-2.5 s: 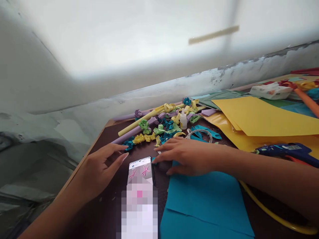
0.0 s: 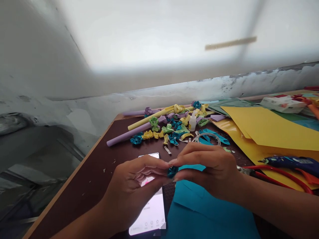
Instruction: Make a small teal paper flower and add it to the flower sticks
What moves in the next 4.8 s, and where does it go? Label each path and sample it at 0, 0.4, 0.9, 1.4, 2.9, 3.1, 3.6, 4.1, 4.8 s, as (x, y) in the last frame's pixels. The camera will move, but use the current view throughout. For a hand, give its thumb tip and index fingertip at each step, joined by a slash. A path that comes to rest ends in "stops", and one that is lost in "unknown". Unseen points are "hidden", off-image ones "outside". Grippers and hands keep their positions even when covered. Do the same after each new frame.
small teal paper flower: (172, 172) (169, 165) (170, 165) (169, 166) (170, 167) (170, 170) (153, 149) (140, 139) (149, 124)
left hand: (170, 177)/(171, 169) (168, 170)/(169, 170) (168, 166)/(168, 166) (168, 169)/(171, 161) (165, 176)/(167, 155) (169, 178)/(169, 158) (155, 154)/(154, 142) (140, 142)/(140, 134) (146, 124)/(146, 120)
right hand: (176, 180)/(170, 165) (177, 171)/(169, 163) (174, 171)/(170, 162) (173, 169)/(170, 165) (176, 172)/(173, 166) (176, 172)/(174, 168) (175, 165)/(172, 159) (159, 126)/(160, 119) (149, 129)/(152, 122)

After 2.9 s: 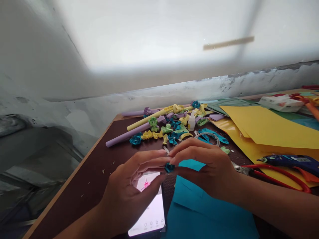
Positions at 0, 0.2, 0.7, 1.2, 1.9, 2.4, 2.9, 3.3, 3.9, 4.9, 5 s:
small teal paper flower: (169, 167) (169, 170) (153, 149) (136, 139) (146, 124) stops
left hand: (164, 177)/(165, 155) (168, 178)/(168, 158) (154, 154)/(153, 142) (139, 142)/(139, 135) (145, 124)/(145, 120) (146, 126)/(148, 124) (147, 126)/(148, 123) (144, 126)/(145, 123) (141, 128)/(148, 126) (148, 126)/(146, 124) (149, 127)/(147, 124)
right hand: (175, 171)/(172, 166) (175, 172)/(173, 168) (174, 165)/(171, 159) (158, 126)/(159, 119) (149, 129)/(151, 122) stops

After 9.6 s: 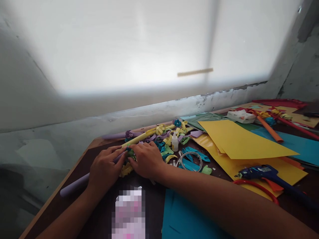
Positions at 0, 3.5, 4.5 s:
left hand: (125, 153)/(127, 149) (119, 182)/(120, 173) (117, 183)/(119, 175)
right hand: (129, 158)/(130, 148) (131, 149)/(133, 147) (131, 150)/(132, 151)

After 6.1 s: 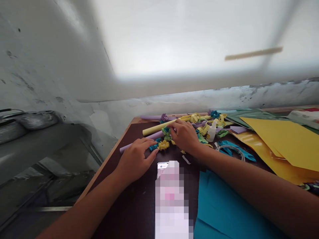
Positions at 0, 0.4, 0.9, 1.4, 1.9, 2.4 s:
small teal paper flower: hidden hidden (164, 118) (172, 106) (190, 104) (207, 169)
teal paper sheet: (233, 204) (233, 204) (255, 218) (256, 206) (260, 218) (283, 228)
left hand: (157, 149)/(158, 144) (156, 149)/(158, 143) (151, 145)/(149, 148) (241, 220)/(233, 197) (227, 208)/(227, 204) (227, 227)/(226, 220)
right hand: (171, 128)/(168, 128) (170, 129)/(170, 130) (170, 107)/(172, 111) (176, 100)/(176, 104) (193, 98)/(192, 103) (206, 161)/(203, 161)

